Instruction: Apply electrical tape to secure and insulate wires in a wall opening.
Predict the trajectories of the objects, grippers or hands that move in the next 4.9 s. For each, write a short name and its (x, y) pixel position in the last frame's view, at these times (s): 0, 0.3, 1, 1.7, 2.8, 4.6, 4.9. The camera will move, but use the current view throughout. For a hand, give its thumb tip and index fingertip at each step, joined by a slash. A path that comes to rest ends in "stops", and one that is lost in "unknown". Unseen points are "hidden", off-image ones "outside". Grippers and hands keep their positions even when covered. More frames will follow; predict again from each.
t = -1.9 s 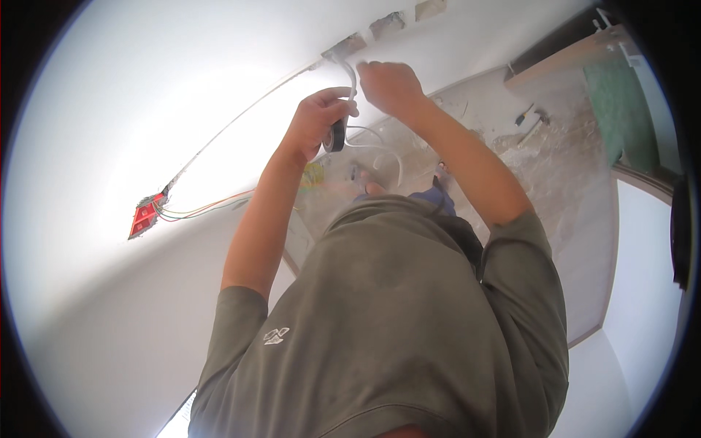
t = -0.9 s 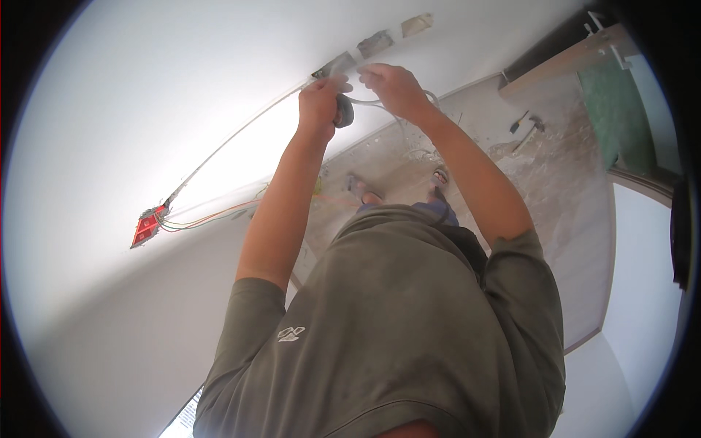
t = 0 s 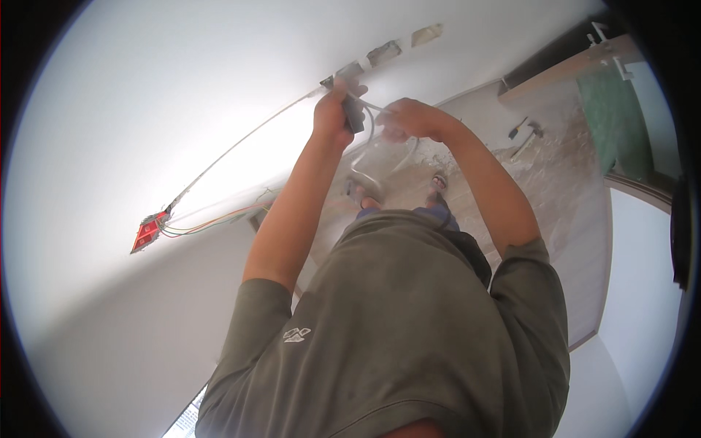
roll of black electrical tape: (353, 115) (348, 110) (344, 114) (331, 109) (349, 107) (342, 141) (343, 143)
white sheathed cable: (372, 118) (380, 114) (365, 120) (347, 118) (353, 92) (350, 90) (340, 80)
left hand: (337, 76)/(353, 82) (337, 73)/(359, 79) (343, 78)/(355, 89) (329, 76)/(343, 85) (349, 69)/(352, 73) (339, 98)/(347, 91) (338, 104)/(343, 102)
right hand: (377, 110)/(381, 118) (372, 96)/(362, 111) (358, 89)/(356, 104) (347, 92)/(343, 104) (361, 105)/(362, 103) (351, 80)/(348, 78) (339, 87)/(340, 85)

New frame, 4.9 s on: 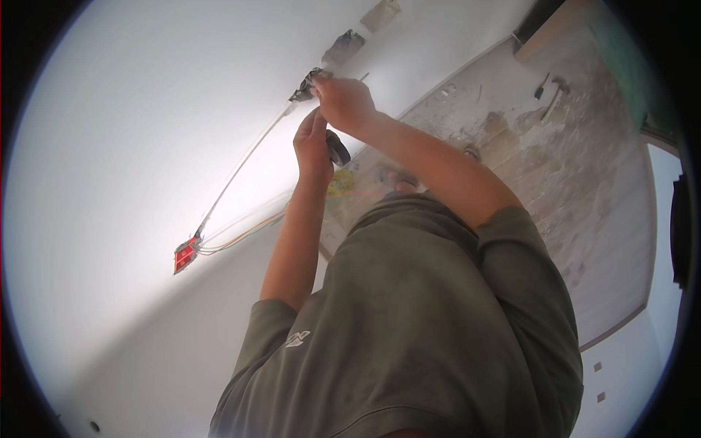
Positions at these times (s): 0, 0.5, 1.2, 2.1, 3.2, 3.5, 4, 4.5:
roll of black electrical tape: (337, 149) (339, 155) (332, 159) (331, 149) (321, 163) (319, 162) (315, 160) (319, 152)
white sheathed cable: (318, 88) hidden hidden hidden (320, 118) (316, 112) (316, 108) (308, 104)
left hand: (321, 113)/(329, 108) (323, 118)/(334, 122) (320, 126)/(329, 121) (330, 111)/(333, 105) (322, 125)/(331, 123) (320, 124)/(329, 123) (313, 124)/(326, 118) (311, 113)/(325, 108)
right hand: (319, 95)/(321, 92) (312, 100)/(315, 100) (313, 80)/(311, 91) (309, 87)/(318, 88) (314, 83)/(316, 84) (313, 80)/(315, 79) (318, 77)/(320, 75) (312, 83)/(314, 82)

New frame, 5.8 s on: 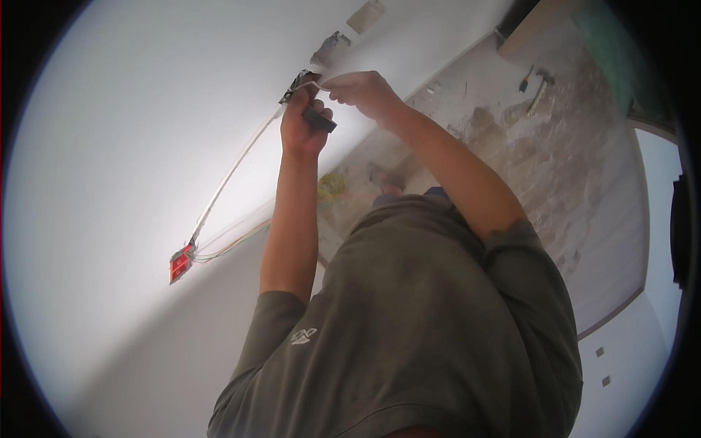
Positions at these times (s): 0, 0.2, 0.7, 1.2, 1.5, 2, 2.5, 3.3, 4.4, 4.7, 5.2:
roll of black electrical tape: (320, 120) (317, 114) (311, 116) (307, 131) (305, 137) (306, 164) (310, 220) (320, 226) (325, 233) stops
left hand: (301, 89)/(310, 79) (298, 87)/(305, 81) (295, 89)/(301, 81) (293, 100)/(295, 86) (292, 100)/(296, 87) (299, 124)/(307, 106) (306, 193)/(314, 182) (315, 202)/(321, 192) (318, 211)/(324, 202) (320, 202)/(325, 194) (322, 206)/(328, 199)
right hand: (331, 91)/(324, 88) (329, 92)/(321, 87) (327, 90)/(320, 86) (323, 87)/(308, 83) (312, 86)/(300, 85) (301, 83)/(299, 89) (304, 81)/(298, 85) (313, 71)/(310, 76) (305, 81)/(303, 85) (306, 79)/(305, 82) (306, 95)/(315, 75)

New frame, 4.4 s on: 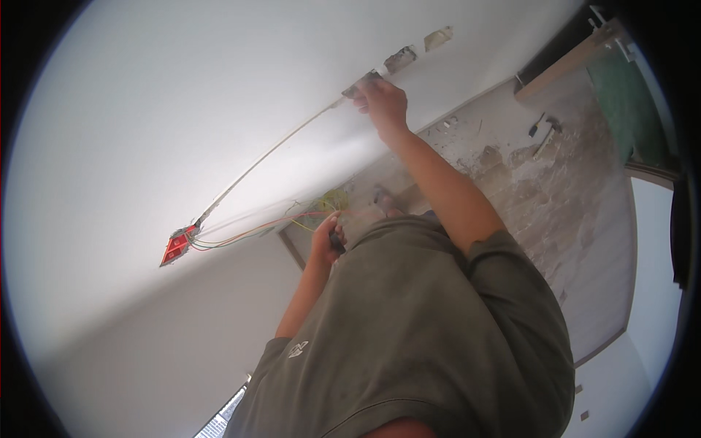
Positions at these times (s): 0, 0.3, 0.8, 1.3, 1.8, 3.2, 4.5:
roll of black electrical tape: (336, 242) (339, 234) (338, 238) (337, 238) (332, 252) (331, 247) (342, 228)
left hand: (334, 218)/(339, 211) (339, 209)/(343, 203) (338, 214)/(344, 209) (337, 214)/(342, 208) (330, 229)/(334, 224) (329, 224)/(333, 220) (330, 210)/(334, 205)
right hand: (361, 83)/(357, 87) (362, 82)/(359, 84) (360, 96)/(368, 81) (356, 92)/(357, 84) (357, 83)/(356, 87) (354, 91)/(360, 89) (389, 101)/(394, 87)

